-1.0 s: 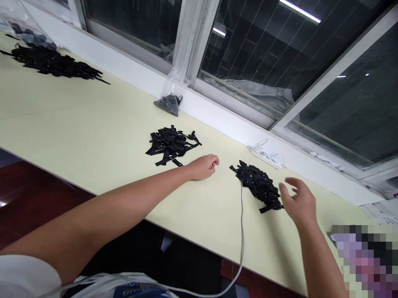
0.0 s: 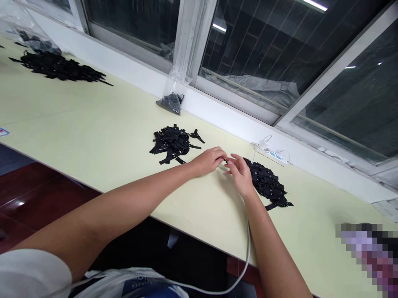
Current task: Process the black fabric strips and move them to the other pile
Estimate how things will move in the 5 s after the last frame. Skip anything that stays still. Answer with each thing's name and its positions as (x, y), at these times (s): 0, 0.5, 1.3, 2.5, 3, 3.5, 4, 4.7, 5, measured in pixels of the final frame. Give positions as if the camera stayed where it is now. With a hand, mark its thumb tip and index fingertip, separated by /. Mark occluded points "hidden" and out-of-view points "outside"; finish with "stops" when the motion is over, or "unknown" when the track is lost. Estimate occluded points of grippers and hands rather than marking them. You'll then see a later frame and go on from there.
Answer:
black fabric strip: (225, 161) (224, 162) (228, 163) (226, 164) (224, 164) (223, 165) (228, 168) (221, 170) (222, 168)
left hand: (221, 158)/(226, 160) (225, 164)/(228, 163) (223, 163)/(226, 162) (220, 165)/(222, 167) (218, 165)/(221, 167) (219, 165)/(223, 165) (220, 166)/(224, 168) (223, 160)/(220, 165) (224, 157)/(222, 160)
right hand: (229, 162)/(230, 156) (225, 162)/(226, 165) (226, 163)/(229, 163) (223, 166)/(222, 165) (222, 167)/(220, 167) (224, 165)/(224, 166) (223, 165)/(224, 165) (221, 170)/(218, 171) (223, 168)/(221, 168)

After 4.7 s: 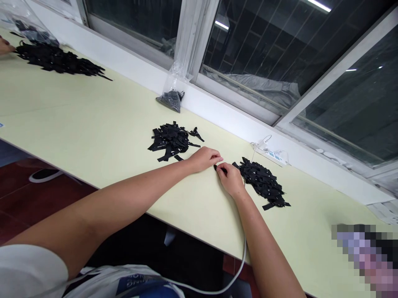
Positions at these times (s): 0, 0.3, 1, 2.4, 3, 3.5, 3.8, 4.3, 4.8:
black fabric strip: (220, 169) (221, 167) (229, 159) (224, 158) (223, 161) (215, 152) (215, 153) (219, 158) (221, 164)
small black plastic clip: hidden hidden (217, 169) (217, 169) (217, 169) (218, 170) (216, 170) (224, 165) hidden
left hand: (222, 159)/(219, 164) (223, 156)/(221, 160) (226, 159)/(224, 158) (224, 161)/(223, 156) (224, 159)/(222, 153) (216, 149)/(215, 144) (216, 150)/(215, 146) (222, 155)/(220, 150) (225, 162)/(223, 156)
right hand: (220, 169)/(216, 170) (222, 167)/(220, 167) (230, 161)/(233, 160) (225, 161)/(228, 160) (224, 160)/(227, 160) (221, 168)/(218, 168) (219, 169)/(218, 170) (224, 164)/(227, 165) (225, 162)/(228, 161)

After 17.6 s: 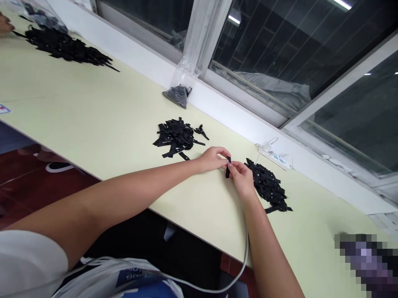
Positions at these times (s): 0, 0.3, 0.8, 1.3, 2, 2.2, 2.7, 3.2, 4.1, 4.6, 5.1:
black fabric strip: (228, 167) (228, 168) (227, 162) (227, 163) (266, 175) (269, 177) (274, 177) hidden hidden hidden hidden
black fabric strip: (199, 142) (199, 142) (199, 142) (199, 142) (199, 142) (199, 142) (199, 142) (199, 142) (201, 144) (202, 144) (213, 141)
left hand: (228, 163)/(231, 158) (228, 164)/(230, 158) (228, 167)/(230, 162) (227, 166)/(230, 161) (229, 162)/(228, 158) (228, 162)/(228, 159) (228, 162)/(228, 160) (227, 163)/(228, 161) (205, 147)/(207, 147) (196, 143)/(202, 143) (210, 140)/(217, 141)
right hand: (228, 164)/(228, 164) (228, 165)/(228, 167) (227, 167)/(228, 168) (228, 167)/(228, 169) (260, 172)/(259, 172) (265, 176)/(268, 175) (270, 176)/(277, 173) (273, 175)/(270, 174) (250, 167)/(248, 167) stops

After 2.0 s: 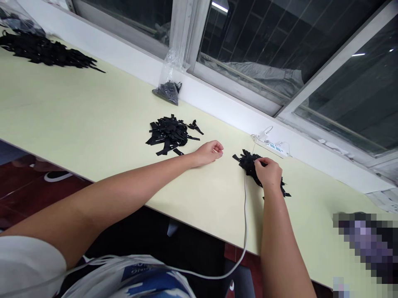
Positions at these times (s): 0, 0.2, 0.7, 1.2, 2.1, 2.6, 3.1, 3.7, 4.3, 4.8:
black fabric strip: (262, 164) (265, 166) (270, 165) hidden hidden hidden hidden hidden hidden hidden
black fabric strip: (193, 138) (193, 138) (193, 138) (193, 138) (195, 139) (196, 140) (206, 136) (206, 137) (225, 160) (227, 162)
left hand: (223, 155)/(222, 151) (223, 155)/(222, 152) (223, 155)/(222, 153) (222, 156)/(223, 154) (199, 143)/(201, 142) (190, 139)/(196, 139) (204, 135)/(210, 135) (205, 135)/(207, 138) (227, 162)/(232, 161) (227, 170)/(231, 163)
right hand: (256, 162)/(255, 162) (261, 165)/(264, 164) (266, 164)/(272, 162) (268, 163)/(266, 162) (245, 157)/(243, 158) (245, 158)/(243, 159) (244, 157)/(243, 158) (242, 157)/(241, 158) (232, 155)/(229, 155) (221, 163)/(224, 166)

